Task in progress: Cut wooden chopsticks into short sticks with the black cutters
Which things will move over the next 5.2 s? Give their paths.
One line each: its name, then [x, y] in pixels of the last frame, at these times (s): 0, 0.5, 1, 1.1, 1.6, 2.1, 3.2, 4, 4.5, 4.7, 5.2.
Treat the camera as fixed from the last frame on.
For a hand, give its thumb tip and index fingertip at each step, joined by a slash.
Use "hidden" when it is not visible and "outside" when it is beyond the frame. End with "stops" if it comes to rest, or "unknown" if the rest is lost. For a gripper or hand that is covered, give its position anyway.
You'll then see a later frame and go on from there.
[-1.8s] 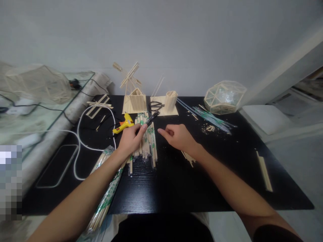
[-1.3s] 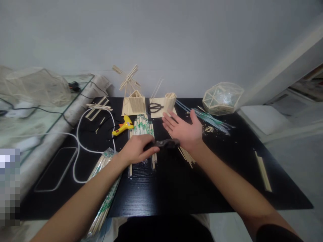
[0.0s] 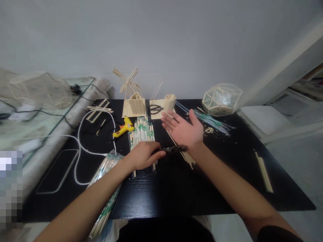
black cutters: [171, 150] [152, 123] [146, 120] [146, 120] [146, 120] [146, 121] [149, 123] [140, 120] [130, 118] [119, 120] [129, 118]
clear green-printed chopstick wrapper: hidden hidden [153, 144] [153, 144] [155, 142] [167, 133] [169, 134] [154, 130] [163, 132] [195, 118] [219, 122]
wooden chopstick: hidden hidden hidden hidden [155, 143] [168, 133] [169, 134] [154, 130] [158, 131] [153, 120] [155, 130]
wooden chopstick: hidden hidden hidden hidden [154, 144] [166, 134] [169, 134] [154, 131] [159, 131] [154, 121] [158, 131]
left hand: [164, 152]/[158, 155] [148, 129]/[145, 139] [145, 127]/[144, 137] [145, 127]/[144, 137] [143, 127]/[144, 136] [145, 127]/[144, 137] [147, 129]/[145, 137] [144, 127]/[145, 135] [141, 125]/[140, 131] [132, 121]/[132, 128] [140, 125]/[137, 134]
right hand: [183, 110]/[165, 111] [185, 109]/[170, 112] [156, 150]/[148, 149] [157, 150]/[148, 150] [157, 141]/[151, 143] [168, 125]/[169, 122] [169, 130]/[171, 130] [159, 136]/[155, 134] [166, 135]/[167, 137] [186, 120]/[187, 126] [205, 111]/[207, 113]

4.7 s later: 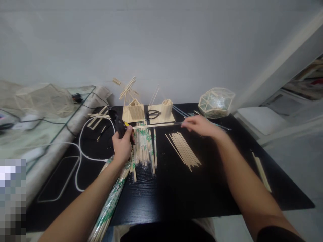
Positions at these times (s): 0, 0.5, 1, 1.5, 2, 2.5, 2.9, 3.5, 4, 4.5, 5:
black cutters: [119, 126] [129, 124] [137, 127] [136, 125] [143, 130] [144, 132] [143, 131] [150, 136] [150, 136] [150, 136] [151, 134]
clear green-printed chopstick wrapper: [191, 122] [215, 124] [212, 125] hidden hidden hidden hidden hidden hidden hidden hidden
wooden chopstick: [151, 125] [154, 135] [162, 153] [167, 141] [170, 134] [174, 131] [172, 134] [171, 141] [171, 144] stops
wooden chopstick: [151, 126] [155, 135] [161, 154] [158, 152] [154, 157] stops
left hand: [132, 126]/[132, 133] [139, 130]/[137, 139] [146, 134]/[141, 144] [143, 133]/[138, 141] [141, 137]/[138, 138] [141, 139]/[138, 138] [146, 136]/[143, 138] [153, 140]/[147, 139] [150, 140]/[146, 141] [150, 139]/[146, 142] [150, 137]/[145, 144]
right hand: [183, 124]/[185, 129] [202, 114]/[204, 116] [160, 152]/[159, 151] [165, 144]/[167, 143] [169, 128]/[168, 130] [165, 128]/[166, 128] [166, 129]/[161, 125] [160, 132]/[160, 132] stops

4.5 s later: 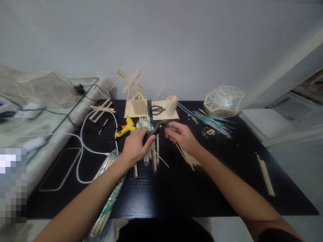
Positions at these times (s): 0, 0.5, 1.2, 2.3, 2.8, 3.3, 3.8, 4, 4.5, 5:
left hand: [153, 136]/[149, 138] [153, 133]/[148, 140] [154, 133]/[145, 143] [155, 134]/[146, 134] stops
right hand: [164, 130]/[165, 130] [165, 128]/[164, 130] [164, 128]/[163, 131] [166, 128]/[167, 133] [165, 128]/[168, 134] [165, 128]/[168, 136] [165, 128]/[169, 137] [165, 128]/[168, 135] [165, 128]/[170, 136] [165, 128]/[170, 137]

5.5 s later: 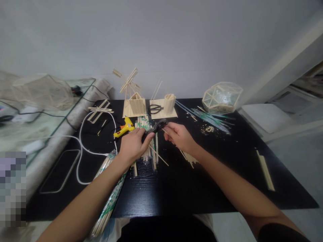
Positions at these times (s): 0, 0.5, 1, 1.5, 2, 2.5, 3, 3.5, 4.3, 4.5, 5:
black cutters: [154, 128] [148, 123] [138, 119] [124, 117] [130, 117] [137, 120] [150, 110] [166, 122] [153, 119] [157, 114] [155, 112]
wooden chopstick: [174, 139] [177, 143] [165, 124] [156, 135] [153, 145] [152, 148] [164, 138] [176, 124] [162, 132] [163, 132] [164, 134]
trimmed wooden stick: hidden hidden [176, 145] [176, 145] [175, 145] [171, 149] [166, 157] [168, 137] [167, 132] [168, 133] [166, 135]
left hand: [152, 134]/[145, 137] [149, 129]/[147, 139] [149, 131]/[148, 132] [139, 122]/[137, 126] [142, 123]/[140, 131] [146, 126]/[143, 133] [155, 121]/[153, 124] [168, 130]/[165, 129] [162, 127]/[158, 124] [166, 125]/[162, 121] [164, 122]/[160, 121]
right hand: [164, 127]/[166, 136] [166, 124]/[164, 122] [183, 108]/[189, 112] [176, 127]/[176, 127] [174, 139]/[172, 136] [170, 137]/[168, 139] [162, 128]/[160, 135] [176, 115]/[167, 117] [162, 128]/[161, 126] [163, 128]/[164, 129] [160, 132]/[164, 135]

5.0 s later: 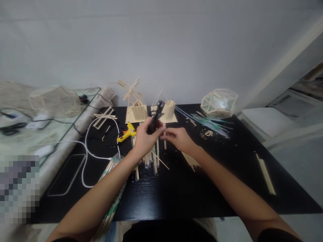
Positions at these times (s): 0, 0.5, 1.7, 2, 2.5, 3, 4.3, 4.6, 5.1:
black cutters: [155, 118] [159, 121] [153, 115] [153, 130] [157, 133] [157, 133] [158, 134] [157, 131] [155, 132]
wooden chopstick: [165, 138] [165, 140] [165, 140] [165, 140] [165, 141] [165, 140] [176, 152] [171, 138] [173, 145]
trimmed wooden stick: [166, 139] [166, 141] [166, 141] [166, 141] [167, 141] [166, 141] [174, 147] [169, 147] [169, 147]
left hand: [164, 127]/[160, 126] [165, 132]/[162, 128] [157, 123]/[152, 120] [155, 137]/[146, 130] [159, 140]/[148, 131] [159, 139]/[148, 132] [156, 138]/[152, 146] [154, 136]/[152, 141] [154, 136]/[148, 146]

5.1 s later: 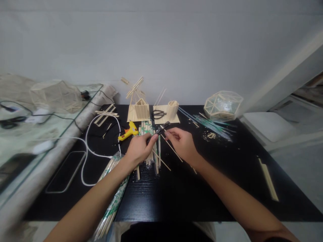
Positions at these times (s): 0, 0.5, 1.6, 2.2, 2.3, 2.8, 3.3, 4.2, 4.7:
black cutters: [158, 132] [158, 134] [164, 139] [163, 138] [162, 136] [160, 136] [160, 135] [155, 129] [157, 131]
wooden chopstick: [177, 146] [177, 148] [185, 163] [187, 158] [189, 156] [203, 134] [195, 139] [175, 151] [176, 154]
left hand: [157, 136]/[150, 146] [155, 138]/[151, 143] [159, 139]/[150, 153] [158, 139]/[149, 152] [158, 139]/[149, 151] [156, 138]/[146, 150] [156, 137]/[147, 150] [152, 134]/[148, 134] [155, 137]/[149, 135]
right hand: [166, 133]/[165, 136] [165, 134]/[166, 140] [168, 145]/[165, 134] [170, 142]/[166, 128] [172, 141]/[167, 126] [200, 118]/[204, 109] unknown

